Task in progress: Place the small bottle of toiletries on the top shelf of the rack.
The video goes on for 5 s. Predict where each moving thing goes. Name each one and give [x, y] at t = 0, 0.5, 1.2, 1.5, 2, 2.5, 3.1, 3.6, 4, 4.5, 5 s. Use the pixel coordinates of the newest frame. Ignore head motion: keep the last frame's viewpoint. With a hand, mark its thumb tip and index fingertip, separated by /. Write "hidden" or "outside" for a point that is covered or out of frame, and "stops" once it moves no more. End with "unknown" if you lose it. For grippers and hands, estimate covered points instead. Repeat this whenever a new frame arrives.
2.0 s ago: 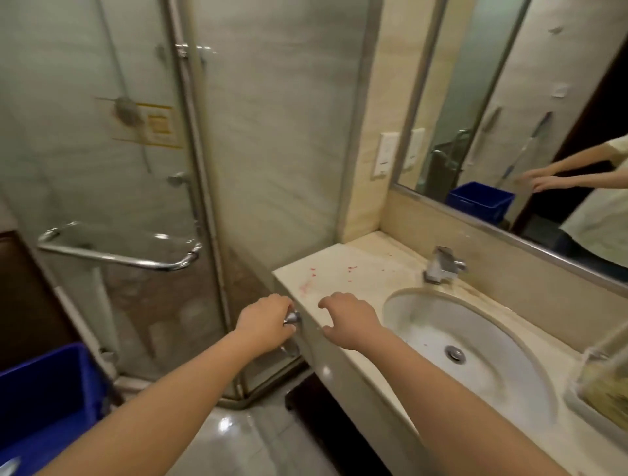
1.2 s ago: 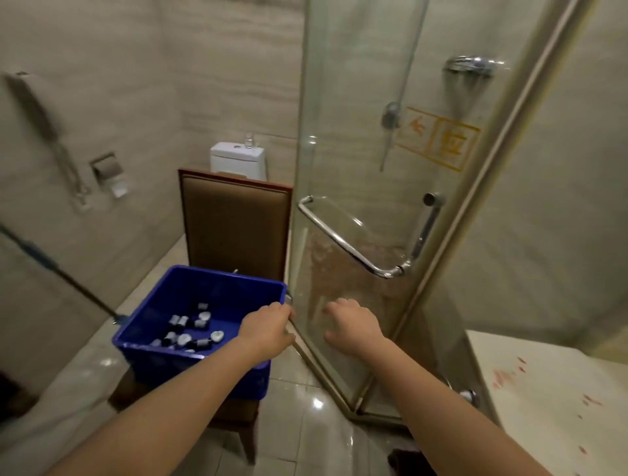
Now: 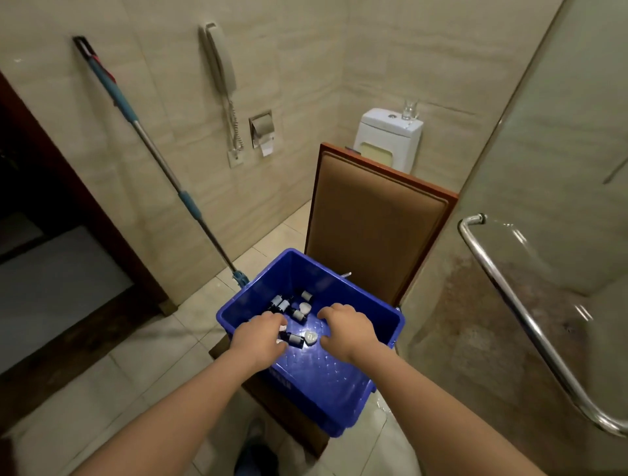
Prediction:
translucent white toiletry sachet: hidden [260, 345] [260, 345] [260, 345] [249, 351] [264, 337] [280, 312] [304, 291] [332, 294] [396, 344] outside
translucent white razor sachet: hidden [262, 350] [262, 350] [262, 350] [253, 355] [268, 355] [288, 336] [309, 314] [345, 318] [412, 396] outside
left hand: [289, 340]/[286, 320] [259, 310]/[258, 303] [258, 331]/[254, 325] [260, 335]/[251, 328] [258, 339]/[248, 325] [261, 338]/[258, 336] [276, 319]/[286, 317] [301, 302]/[308, 298] [331, 305]/[335, 302] [387, 357]/[394, 354] outside
right hand: [324, 332]/[321, 314] [290, 311]/[293, 303] [275, 337]/[280, 327] [265, 346]/[269, 332] [262, 342]/[259, 341] [275, 340]/[277, 333] [288, 323]/[304, 313] [308, 300]/[329, 293] [346, 301]/[351, 299] [419, 370]/[425, 377] outside

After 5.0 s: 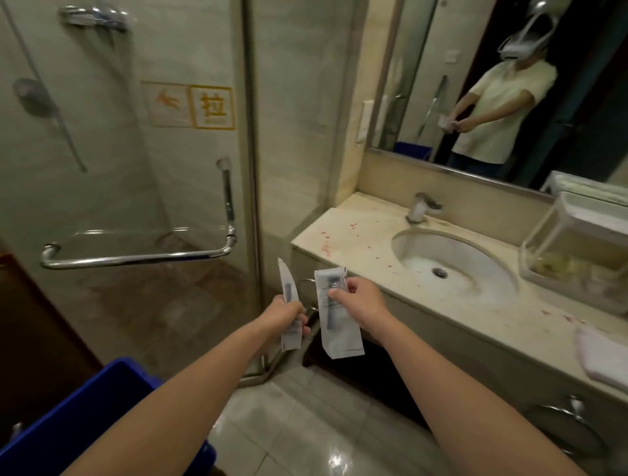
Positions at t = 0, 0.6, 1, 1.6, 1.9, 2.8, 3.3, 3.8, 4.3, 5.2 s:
translucent white toiletry sachet: [289, 304] [420, 297] [475, 284] [555, 229] [587, 213] outside outside outside outside outside
translucent white razor sachet: [338, 312] [483, 303] [540, 287] [591, 241] [622, 230] outside outside outside stops
left hand: [299, 310]/[295, 307] [423, 296]/[426, 305] [479, 267]/[479, 284] [548, 233]/[550, 241] [589, 214]/[584, 207] outside outside outside outside [509, 198]/[504, 188]
right hand: [330, 292]/[335, 298] [475, 294]/[471, 287] [530, 280]/[518, 280] [578, 258]/[613, 232] outside outside outside outside outside [529, 196]/[520, 189]

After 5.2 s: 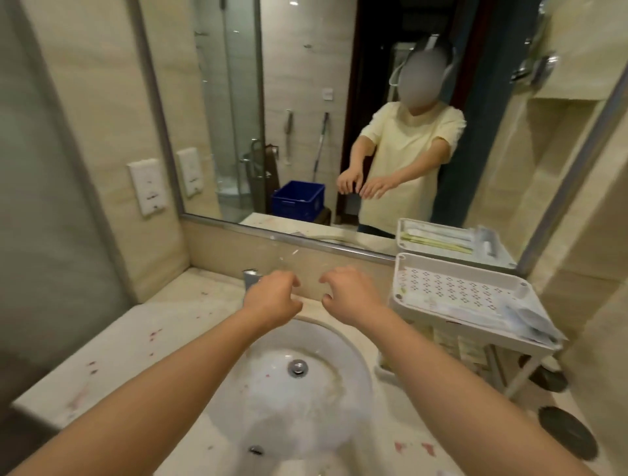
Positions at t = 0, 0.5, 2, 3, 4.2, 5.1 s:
left hand: [300, 298]/[299, 279] [125, 392]/[124, 364] unknown
right hand: [325, 292]/[320, 278] [165, 372]/[157, 349] unknown

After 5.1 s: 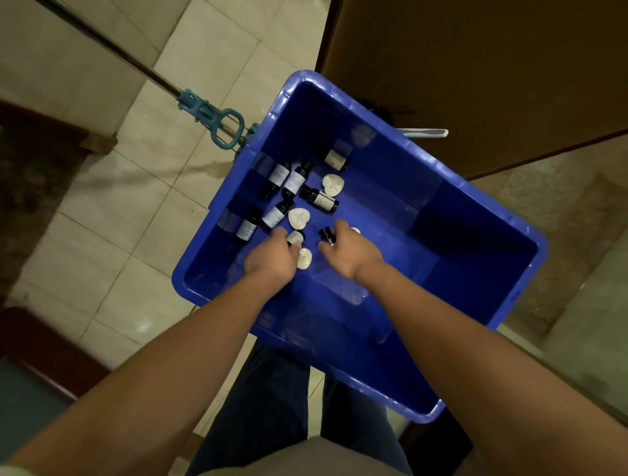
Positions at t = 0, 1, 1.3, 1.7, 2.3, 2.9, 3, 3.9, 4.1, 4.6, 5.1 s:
small dark bottle with beige label: [294, 238] [466, 340] outside outside outside outside outside hidden hidden hidden outside
small dark bottle with beige label: [330, 238] [516, 384] outside outside outside outside outside hidden hidden hidden outside
left hand: [295, 240]/[283, 239] [507, 332]/[491, 335] outside outside outside outside outside unknown
right hand: [322, 241]/[336, 240] [567, 366]/[524, 370] outside outside outside outside outside unknown

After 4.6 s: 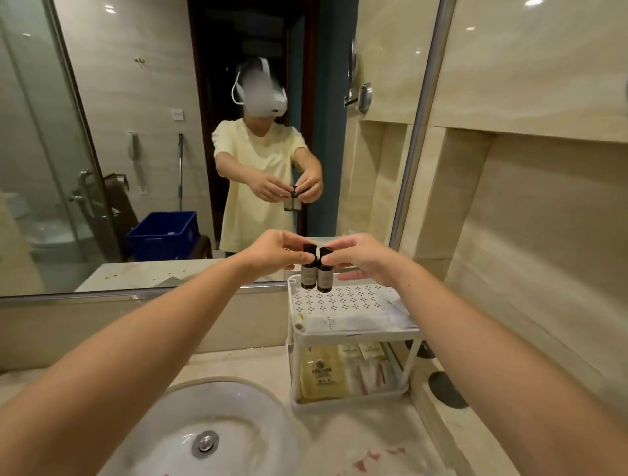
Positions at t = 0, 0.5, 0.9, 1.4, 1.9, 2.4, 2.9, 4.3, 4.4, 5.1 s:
left hand: [313, 258]/[319, 246] [313, 261]/[317, 249] [307, 270]/[309, 261] [303, 269]/[303, 259] [299, 268]/[296, 253] [280, 290]/[276, 273] [191, 365]/[179, 341] unknown
right hand: [322, 264]/[320, 251] [324, 263]/[320, 253] [318, 271]/[313, 262] [313, 272]/[310, 262] [317, 265]/[318, 250] [296, 291]/[290, 275] [213, 356]/[200, 331] unknown

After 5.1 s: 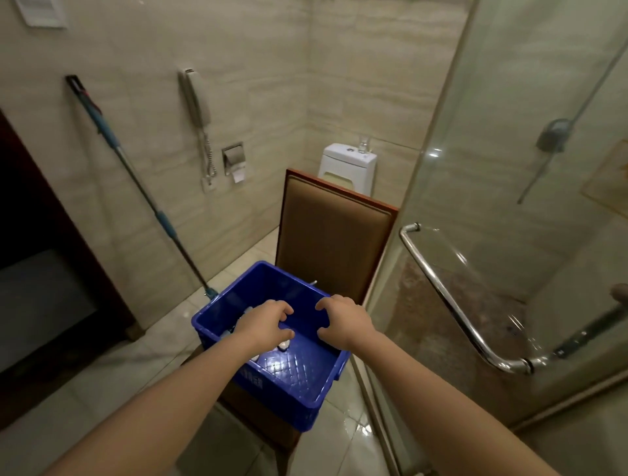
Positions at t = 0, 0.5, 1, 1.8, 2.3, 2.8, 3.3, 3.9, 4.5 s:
small dark bottle with beige label: [268, 324] [268, 324] [268, 324] [268, 324] [268, 324] [263, 317] [257, 315] [254, 316] [258, 308]
left hand: [294, 330]/[292, 308] [265, 317]/[262, 300] [245, 293]/[247, 284] [250, 320]/[251, 314] [256, 323]/[256, 323] [259, 312]/[261, 318] [257, 305]/[257, 311] [254, 307]/[254, 311] [260, 298]/[260, 302]
right hand: [320, 327]/[316, 303] [294, 314]/[290, 297] [268, 296]/[270, 284] [267, 317]/[271, 312] [271, 322]/[273, 318] [261, 321]/[267, 321] [275, 302]/[274, 297] [271, 313]/[274, 311] [270, 308]/[270, 306]

